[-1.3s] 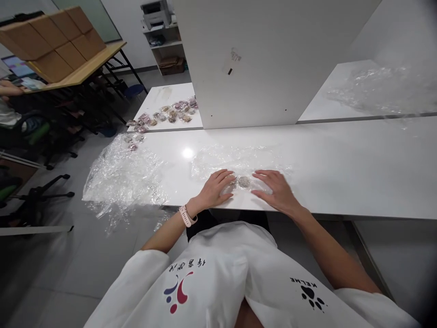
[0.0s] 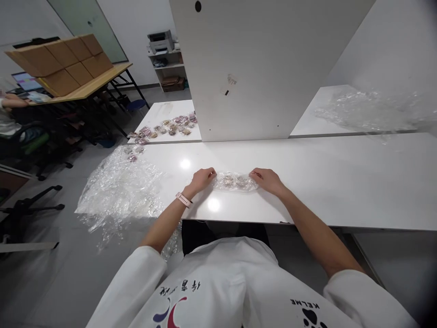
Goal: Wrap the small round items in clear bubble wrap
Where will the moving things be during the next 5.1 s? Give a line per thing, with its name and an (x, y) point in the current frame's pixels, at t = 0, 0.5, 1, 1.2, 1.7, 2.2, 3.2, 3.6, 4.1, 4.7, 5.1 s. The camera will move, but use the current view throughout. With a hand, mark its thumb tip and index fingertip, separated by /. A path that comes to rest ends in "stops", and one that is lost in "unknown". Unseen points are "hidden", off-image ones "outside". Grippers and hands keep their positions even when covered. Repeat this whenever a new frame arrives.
clear bubble wrap sheet: (236, 181) (232, 180) (233, 179) (223, 171) (260, 187) (277, 164) (302, 129) stops
small round packaged items: (236, 181) (232, 179) (233, 180) (224, 171) (261, 184) (277, 162) (302, 129) stops
clear bubble wrap sheet: hidden hidden hidden hidden hidden hidden hidden (351, 163) (310, 206) (264, 196) (243, 183)
left hand: (215, 175)/(215, 179) (219, 180)/(221, 172) (227, 172)/(234, 172) (221, 167)/(227, 166) (240, 189)/(236, 183) (209, 197)/(208, 189) (210, 196)/(207, 189) (210, 196)/(208, 189) (250, 212)/(245, 203) (253, 187)/(253, 177) (199, 161)/(195, 170)
right hand: (251, 175)/(251, 180) (243, 190)/(240, 180) (238, 195)/(238, 177) (244, 192)/(246, 177) (267, 188)/(268, 177) unknown

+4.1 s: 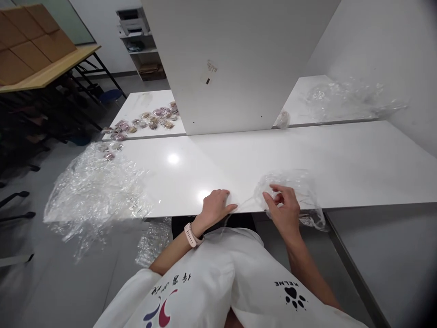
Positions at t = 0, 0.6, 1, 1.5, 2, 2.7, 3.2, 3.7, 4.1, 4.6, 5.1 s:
clear bubble wrap sheet: (290, 193) (248, 187) (228, 176) (226, 162) (223, 181) (223, 181) (223, 181) (223, 181) (223, 181) (223, 181) (227, 178)
small round packaged items: hidden hidden hidden hidden hidden hidden hidden (161, 124) (218, 171) (224, 185) (224, 185)
left hand: (237, 204)/(232, 195) (237, 180)/(237, 169) (179, 156)/(176, 166) (110, 154)/(118, 161) (155, 206)/(135, 199) (171, 134)/(166, 126) (175, 129)/(172, 126) (170, 131)/(168, 126) (214, 170)/(219, 167) (210, 213)/(213, 199) (201, 193)/(203, 196)
right hand: (267, 193)/(269, 189) (255, 176)/(257, 179) (259, 172)/(265, 175) (326, 136)/(322, 139) (297, 186)/(309, 175) (233, 171)/(228, 162) (233, 171)/(227, 161) (233, 171)/(227, 161) (232, 171)/(227, 161) (237, 196)/(233, 186) (258, 195)/(255, 198)

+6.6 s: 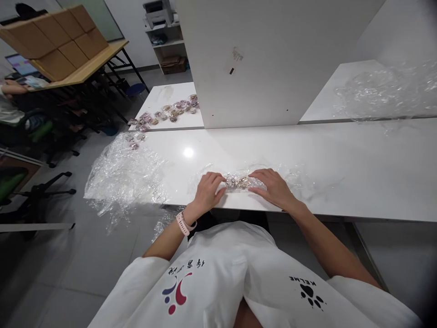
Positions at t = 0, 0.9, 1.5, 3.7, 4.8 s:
clear bubble wrap sheet: (239, 180) (237, 177) (243, 164) hidden hidden
small round packaged items: (238, 182) (237, 176) (247, 163) hidden hidden
clear bubble wrap sheet: hidden hidden hidden (378, 79) (234, 175)
left hand: (224, 185)/(226, 179) (233, 186)/(223, 172) (244, 162)/(239, 159) (219, 189)/(219, 180) (182, 168)/(178, 165)
right hand: (249, 186)/(248, 176) (248, 183)/(248, 175) (267, 182)/(259, 180) (407, 62)/(401, 52) (254, 186)/(250, 176)

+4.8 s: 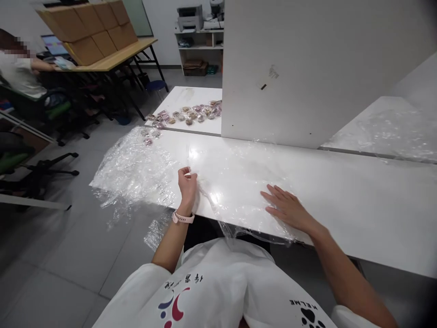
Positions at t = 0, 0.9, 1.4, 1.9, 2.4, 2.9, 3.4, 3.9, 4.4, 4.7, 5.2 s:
clear bubble wrap sheet: (246, 190) (236, 186) (236, 186) (236, 186) (236, 186) (243, 174) (244, 170) (241, 178) (237, 184) stops
small round packaged items: hidden hidden (197, 111) (243, 157) (250, 199) (250, 199) (246, 188) (240, 198) (239, 200) (238, 199) (236, 190)
left hand: (195, 174)/(191, 170) (205, 122)/(199, 118) (202, 123)/(201, 118) (234, 160)/(246, 160) (220, 230)/(231, 203) (227, 177)/(221, 188) (240, 189)/(244, 171) (234, 203)/(235, 193) (227, 203)/(228, 196) (218, 195)/(219, 198) (221, 189)/(225, 182)
right hand: (266, 206)/(262, 194) (241, 191)/(236, 176) (241, 191)/(236, 176) (247, 194)/(240, 181) (265, 230)/(262, 206) (273, 195)/(276, 206) (248, 192)/(248, 178) (257, 202)/(251, 202) (253, 204)/(251, 193) (267, 203)/(261, 205) (255, 188)/(252, 182)

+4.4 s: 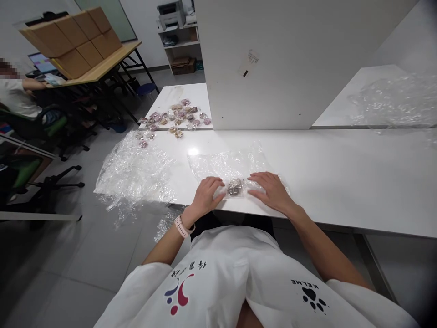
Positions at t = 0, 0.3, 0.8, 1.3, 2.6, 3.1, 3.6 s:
clear bubble wrap sheet: (234, 173) (232, 173) (231, 173) (230, 171) (256, 183) (302, 146) (339, 117)
small round packaged items: (235, 187) (234, 186) (231, 178) (230, 171) (257, 183) (304, 146) (339, 119)
left hand: (224, 192)/(224, 185) (215, 185)/(216, 188) (217, 179)/(220, 172) (213, 166)/(214, 169) (251, 180)/(246, 180) (220, 186)/(220, 179) (220, 185)/(220, 178)
right hand: (249, 189)/(247, 179) (262, 187)/(258, 190) (249, 174)/(246, 169) (246, 165)/(246, 170) (263, 189)/(260, 180) unknown

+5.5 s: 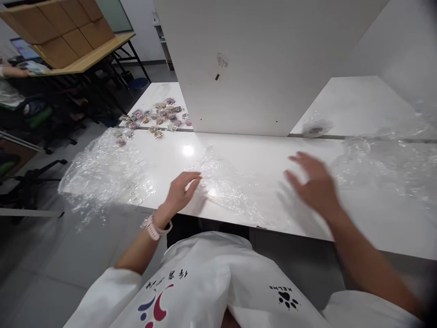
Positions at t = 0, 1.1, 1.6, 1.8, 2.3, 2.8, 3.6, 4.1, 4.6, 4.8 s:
clear bubble wrap sheet: (231, 185) (218, 192) (218, 192) (218, 192) (218, 192) (218, 192) (218, 192) (224, 186) (216, 178) (222, 176)
small round packaged items: hidden hidden hidden hidden (166, 123) (181, 126) (206, 189) (206, 191) (206, 191) (210, 177)
left hand: (197, 180)/(202, 177) (161, 217)/(174, 206) (184, 167)/(188, 164) (164, 140)/(163, 131) (170, 126)/(171, 122) (179, 132)/(186, 124) (192, 220)/(200, 210) (190, 211)/(195, 211) (187, 177)/(195, 171) (209, 193)/(217, 179)

